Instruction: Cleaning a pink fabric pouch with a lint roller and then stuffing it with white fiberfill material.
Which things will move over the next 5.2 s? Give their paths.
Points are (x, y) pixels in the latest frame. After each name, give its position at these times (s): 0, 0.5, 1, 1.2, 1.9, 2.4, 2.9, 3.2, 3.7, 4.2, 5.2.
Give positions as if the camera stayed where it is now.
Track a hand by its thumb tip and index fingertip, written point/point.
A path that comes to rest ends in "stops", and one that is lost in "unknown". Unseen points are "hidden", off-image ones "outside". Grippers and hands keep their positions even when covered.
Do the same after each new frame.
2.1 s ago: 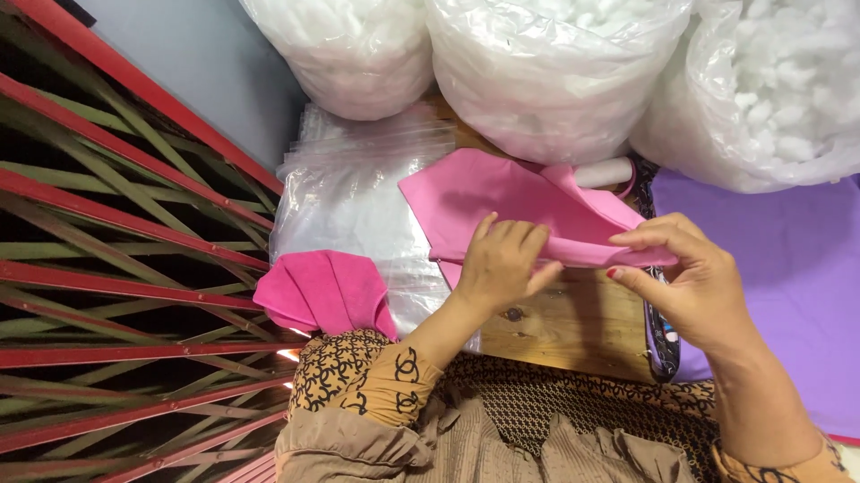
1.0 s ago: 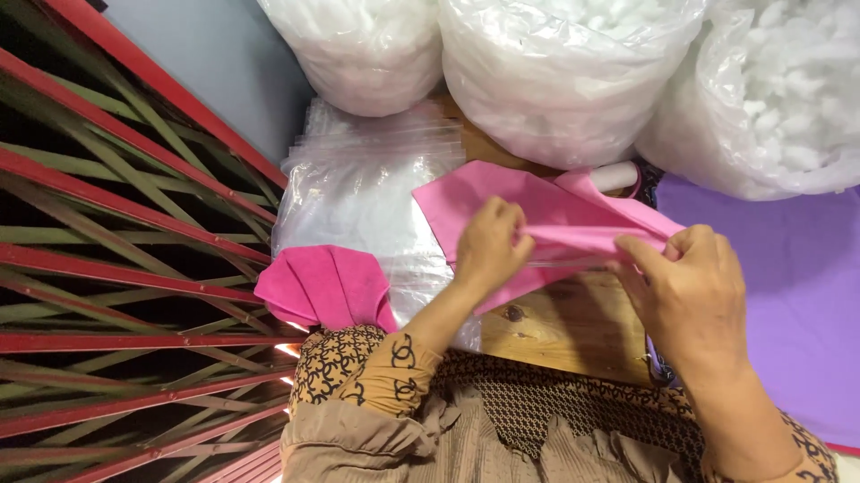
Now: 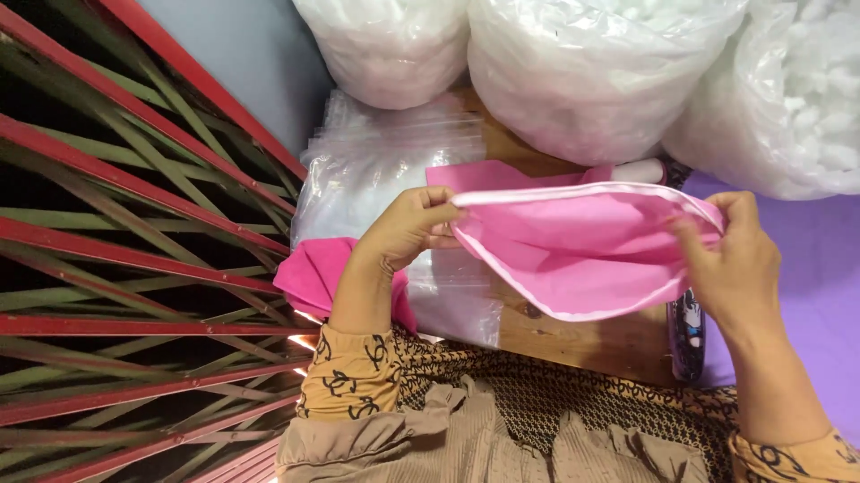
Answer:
light pink fabric pouch: (580, 241) (555, 215) (603, 218) (599, 210) (574, 232) (593, 211) (605, 234) (593, 225) (603, 208) (605, 221) (636, 250)
left hand: (461, 217)/(464, 210) (400, 160)/(408, 164) (456, 178)/(474, 180) (451, 162)/(475, 161) (456, 213)/(453, 187) (453, 190)/(454, 188) (478, 184)/(485, 177) (445, 165)/(452, 169) (449, 171)/(444, 164) (455, 172)/(458, 170) (488, 222)/(488, 224)
right hand: (681, 228)/(709, 215) (686, 249)/(710, 233) (777, 209)/(759, 200) (763, 208)/(744, 195) (697, 251)/(703, 234) (746, 212)/(748, 214) (731, 218)/(722, 207) (733, 246)/(720, 217) (771, 204)/(779, 195) (746, 218)/(729, 209) (780, 211)/(758, 211)

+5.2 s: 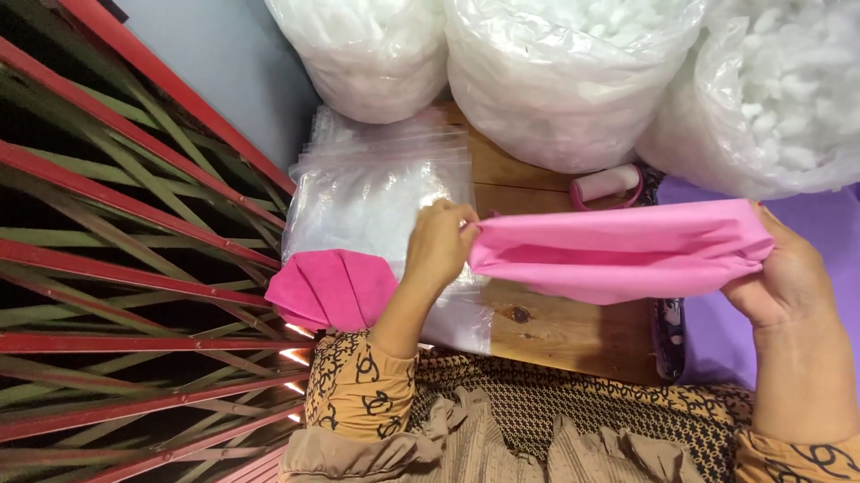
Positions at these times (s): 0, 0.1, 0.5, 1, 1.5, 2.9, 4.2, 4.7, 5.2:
light pink fabric pouch: (618, 250) (611, 247) (564, 223) (574, 227) (570, 222) (569, 242) (585, 236) (545, 229) (568, 247)
left hand: (474, 227)/(475, 230) (462, 215)/(470, 213) (444, 190)/(450, 185) (452, 221)/(445, 203) (451, 191)/(452, 187) (470, 236)/(470, 200) (462, 217)/(467, 214) (439, 202)/(459, 196) (441, 229)/(439, 198)
right hand: (754, 206)/(734, 207) (752, 204)/(733, 199) (686, 230)/(689, 224) (718, 215)/(708, 200) (672, 240)/(673, 225) (664, 247)/(673, 204) (669, 259)/(688, 181) (665, 240)/(659, 233) (671, 263)/(671, 204)

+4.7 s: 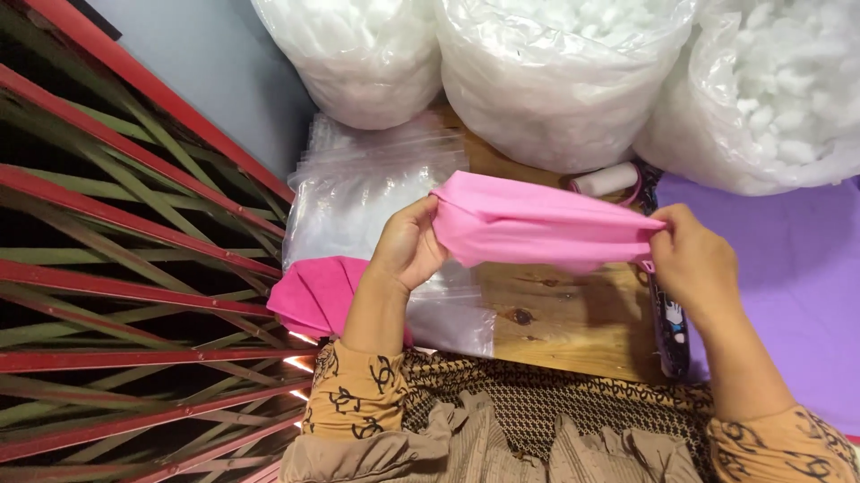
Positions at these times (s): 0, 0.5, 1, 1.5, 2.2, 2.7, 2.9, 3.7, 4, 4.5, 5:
light pink fabric pouch: (540, 223) (562, 240) (584, 246) (550, 240) (558, 240) (585, 240) (567, 241) (581, 238) (579, 240) (565, 258) (548, 273)
left hand: (433, 199)/(453, 191) (436, 225)/(433, 195) (467, 247)/(466, 236) (463, 202)/(483, 194) (462, 218)/(476, 200) (479, 240)/(490, 233) (457, 240)/(475, 205) (479, 235)/(491, 206) (496, 248)/(512, 226) (469, 283)/(476, 257) (513, 265)/(510, 248)
right hand: (660, 231)/(654, 225) (666, 254)/(665, 195) (692, 226)/(683, 199) (660, 241)/(647, 241) (661, 274)/(633, 234) (691, 229)/(663, 214) (650, 265)/(630, 212) (693, 254)/(686, 236) (669, 259)/(675, 219) (654, 272)/(636, 243) (586, 262)/(587, 245)

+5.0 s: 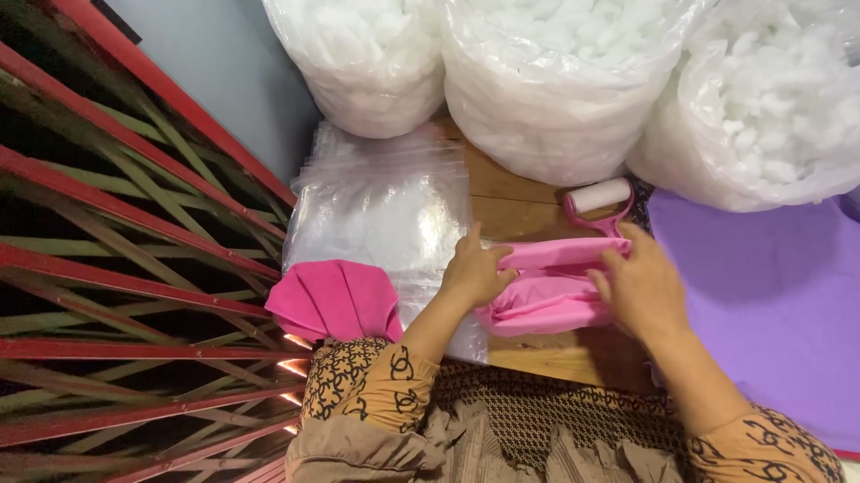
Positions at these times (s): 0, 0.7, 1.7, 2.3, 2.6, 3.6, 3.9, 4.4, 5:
light pink fabric pouch: (551, 284) (567, 276) (567, 276) (567, 276) (567, 276) (567, 276) (567, 276) (567, 276) (570, 299)
dark pink fabric piece: (333, 301) (333, 301) (329, 302) (288, 178) (302, 163) (264, 260) (278, 214) (326, 272) (337, 273)
stack of clear plastic bags: (457, 335) (457, 335) (430, 309) (382, 251) (384, 257) (402, 250) stops
left hand: (516, 275)/(514, 258) (409, 293)/(413, 246) (404, 299)/(403, 270) (344, 139)/(349, 143) (360, 169)/(349, 133) (194, 223)/(196, 197) (274, 273)/(275, 236) (351, 285)/(331, 257) (524, 295)/(519, 277)
right hand: (588, 275)/(589, 258) (440, 301)/(437, 257) (449, 291)/(452, 285) (393, 182)/(386, 162) (393, 226)/(396, 198) (330, 233)/(333, 221) (331, 199)/(318, 186) (354, 276)/(351, 248) (589, 323)/(599, 320)

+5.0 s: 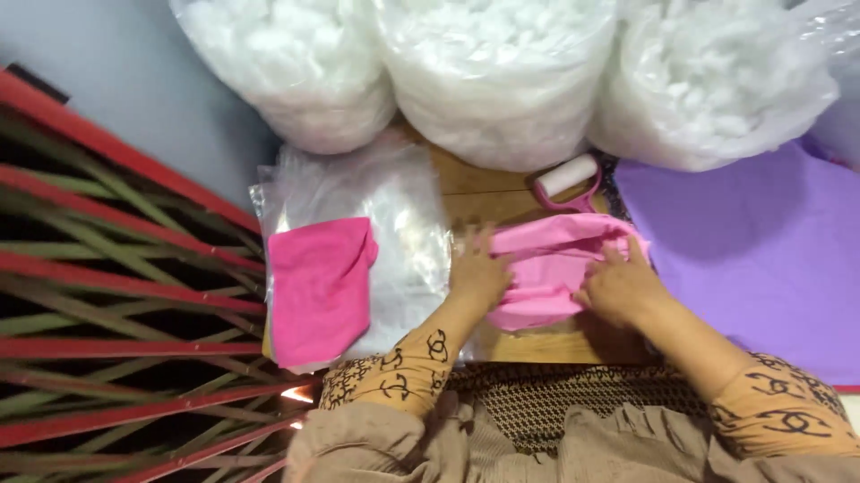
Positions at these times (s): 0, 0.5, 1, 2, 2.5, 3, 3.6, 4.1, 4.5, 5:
light pink fabric pouch: (554, 268) (537, 263) (543, 265) (543, 254) stops
handful of white fiberfill: hidden hidden hidden hidden hidden hidden (744, 45) (696, 87) (552, 250) (567, 241)
left hand: (509, 272)/(503, 254) (489, 290)/(478, 261) (498, 281)/(476, 262) (482, 96)/(475, 44) (508, 187)/(501, 148) (591, 97)/(578, 62) (702, 64)/(701, 65) (637, 116)/(657, 88) (523, 249)/(535, 237) (559, 251)/(539, 200)
right hand: (580, 287)/(590, 282) (571, 284)/(572, 244) (565, 297)/(569, 251) (515, 134)/(498, 45) (548, 133)/(537, 122) (677, 89)/(697, 13) (764, 81)/(745, 44) (730, 126)/(702, 62) (574, 248)/(558, 230) (582, 249)/(573, 230)

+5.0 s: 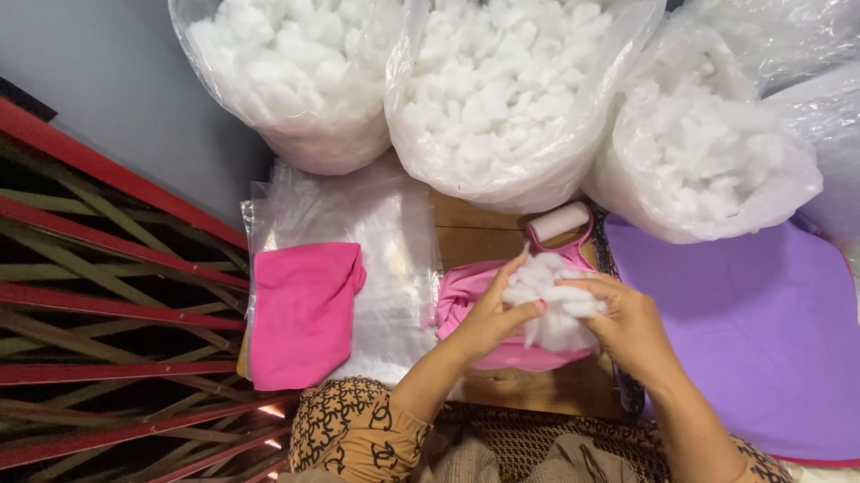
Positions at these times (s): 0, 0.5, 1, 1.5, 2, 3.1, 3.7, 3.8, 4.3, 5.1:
handful of white fiberfill: (554, 301) (623, 256) (797, 119) outside (563, 309) (524, 311) (526, 323) (524, 320) (543, 317) (581, 334)
small tuft of white fiberfill: hidden hidden hidden hidden (690, 250) (690, 250) (690, 250) (690, 250) (690, 250) (844, 233)
left hand: (544, 311)/(530, 255) (624, 289)/(626, 234) (663, 160)/(700, 128) (646, 237)/(667, 143) (503, 268)/(516, 276) (509, 315)/(513, 281) (499, 326)/(505, 310) (496, 327)/(500, 309) (539, 327)/(542, 293) (654, 177)/(671, 156)
right hand: (567, 311)/(560, 290) (620, 280)/(618, 247) (782, 156)/(789, 135) (851, 176)/outside (552, 291)/(541, 268) (548, 324)/(532, 272) (549, 327)/(531, 305) (556, 337)/(530, 298) (565, 321)/(561, 290) (809, 228)/(828, 204)

